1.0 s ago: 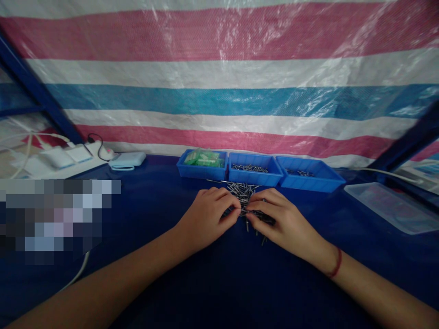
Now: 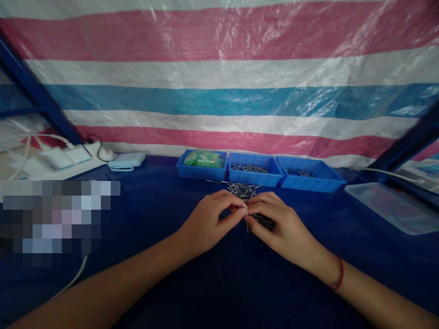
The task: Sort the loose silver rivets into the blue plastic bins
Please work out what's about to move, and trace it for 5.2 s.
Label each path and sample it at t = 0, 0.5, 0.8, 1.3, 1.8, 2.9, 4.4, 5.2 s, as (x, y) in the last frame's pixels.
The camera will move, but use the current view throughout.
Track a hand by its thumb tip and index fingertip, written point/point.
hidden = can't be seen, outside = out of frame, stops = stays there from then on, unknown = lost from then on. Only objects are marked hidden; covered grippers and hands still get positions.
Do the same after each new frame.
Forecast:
left hand: (244, 210)/(248, 212) (243, 208)/(248, 209) (239, 207)/(243, 209) (232, 210)/(237, 207) (234, 217)/(232, 216) (247, 207)/(242, 206) (247, 208)/(244, 205) (223, 182)/(223, 179)
right hand: (249, 218)/(243, 221) (252, 214)/(246, 214) (254, 210)/(252, 212) (313, 166)/(317, 169) (279, 188)/(278, 190) (253, 218)/(251, 211) (252, 210)/(248, 210) (292, 176)/(294, 178)

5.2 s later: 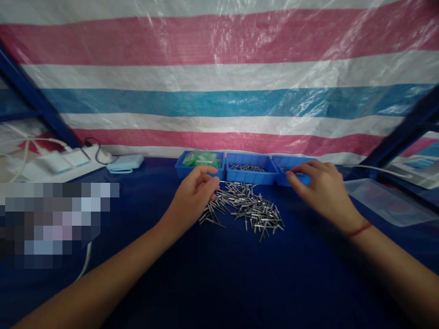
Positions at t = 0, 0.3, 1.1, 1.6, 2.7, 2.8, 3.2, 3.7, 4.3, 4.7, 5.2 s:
left hand: (220, 181)/(220, 178) (214, 204)/(217, 207) (234, 210)/(233, 211) (246, 218)/(244, 221) (243, 215)/(241, 212) (242, 212)/(240, 211) (237, 207)/(233, 207) (239, 211)/(238, 206) (211, 216)/(208, 209) (205, 217)/(202, 221) (211, 215)/(211, 220)
right hand: (287, 174)/(289, 176) (265, 193)/(264, 194) (248, 213)/(243, 210) (248, 212)/(245, 214) (248, 216)/(240, 211) (248, 215)/(240, 211) (249, 213)/(243, 208) (248, 213)/(241, 213) (294, 171)/(294, 171) (263, 195)/(261, 193) (253, 208)/(246, 201)

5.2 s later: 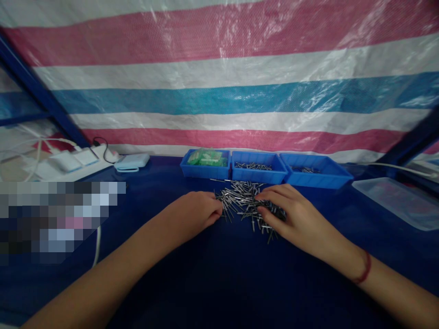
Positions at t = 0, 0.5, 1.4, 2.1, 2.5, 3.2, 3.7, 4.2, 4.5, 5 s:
silver rivet: hidden hidden (251, 210) (252, 214) (253, 207) (250, 207) (324, 154) hidden hidden hidden
left hand: (217, 214)/(218, 219) (217, 211)/(214, 217) (248, 212)/(248, 220) (254, 220)/(256, 222) (248, 210)/(250, 210) (254, 214)/(249, 210) (245, 219)/(248, 210) (208, 196)/(212, 200) (221, 204)/(217, 201) (223, 205)/(223, 208)
right hand: (262, 208)/(254, 200) (260, 210)/(251, 200) (255, 214)/(251, 213) (259, 219)/(256, 216) (262, 211)/(259, 212) (257, 211)/(251, 212) (328, 160)/(325, 167) (294, 174)/(292, 174) (270, 194)/(268, 188) (264, 201)/(259, 196)

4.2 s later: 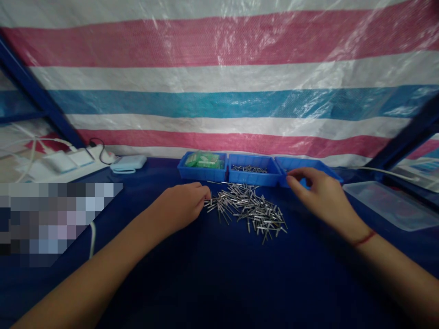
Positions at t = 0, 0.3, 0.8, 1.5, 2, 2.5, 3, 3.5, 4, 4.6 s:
silver rivet: hidden hidden hidden (254, 207) (255, 210) (248, 206) (273, 171) hidden hidden hidden
left hand: (205, 198)/(209, 202) (218, 206)/(214, 203) (220, 207)/(220, 210) (253, 216)/(251, 222) (256, 217)/(255, 219) (251, 211)/(247, 210) (245, 203)/(238, 189) (234, 202)/(235, 199) (224, 211)/(224, 209) (229, 209)/(226, 210)
right hand: (288, 177)/(286, 177) (265, 196)/(263, 190) (259, 203)/(255, 198) (259, 209)/(256, 210) (259, 213)/(256, 212) (259, 211)/(256, 210) (286, 175)/(283, 179) (312, 165)/(311, 171) (260, 202)/(256, 200) (256, 208)/(251, 207)

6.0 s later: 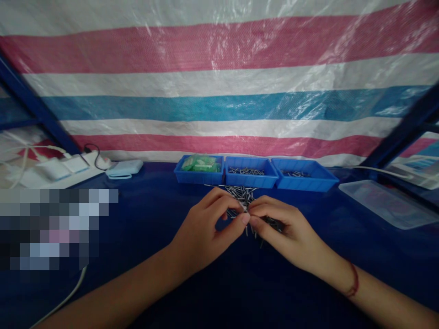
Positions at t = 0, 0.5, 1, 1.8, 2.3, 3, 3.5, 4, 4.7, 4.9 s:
silver rivet: (245, 209) (294, 174) hidden hidden hidden hidden hidden hidden hidden hidden
silver rivet: hidden hidden hidden (244, 213) (245, 214) (245, 212) (246, 201) hidden hidden hidden
left hand: (243, 216)/(243, 214) (242, 214)/(243, 210) (216, 212)/(214, 211) (244, 217)/(243, 222) (245, 218)/(244, 223) (243, 213)/(244, 214) (240, 212)/(242, 202) (220, 211)/(222, 212) (220, 211)/(217, 211) (219, 211)/(216, 212)
right hand: (250, 218)/(247, 227) (300, 172)/(304, 177) (266, 198)/(264, 197) (248, 217)/(244, 213) (248, 216)/(245, 217) (253, 213)/(248, 212) (262, 201)/(255, 201) (299, 172)/(302, 166) (253, 217)/(247, 212) (251, 218)/(246, 215)

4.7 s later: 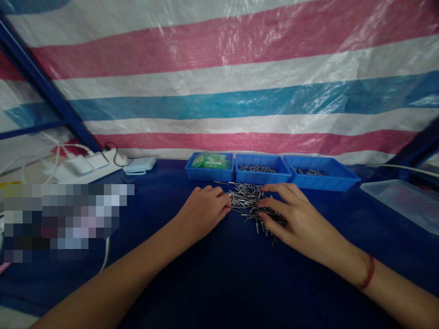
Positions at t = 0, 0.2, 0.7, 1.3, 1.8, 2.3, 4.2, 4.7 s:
left hand: (230, 207)/(227, 207) (229, 208)/(226, 208) (229, 204)/(226, 205) (252, 207)/(253, 213) (256, 212)/(257, 214) (252, 209)/(250, 207) unknown
right hand: (264, 214)/(257, 209) (262, 215)/(256, 211) (261, 215)/(256, 212) (260, 208)/(256, 206) (259, 210)/(257, 209) (261, 209)/(259, 208) (272, 198)/(269, 192) (266, 205)/(262, 199)

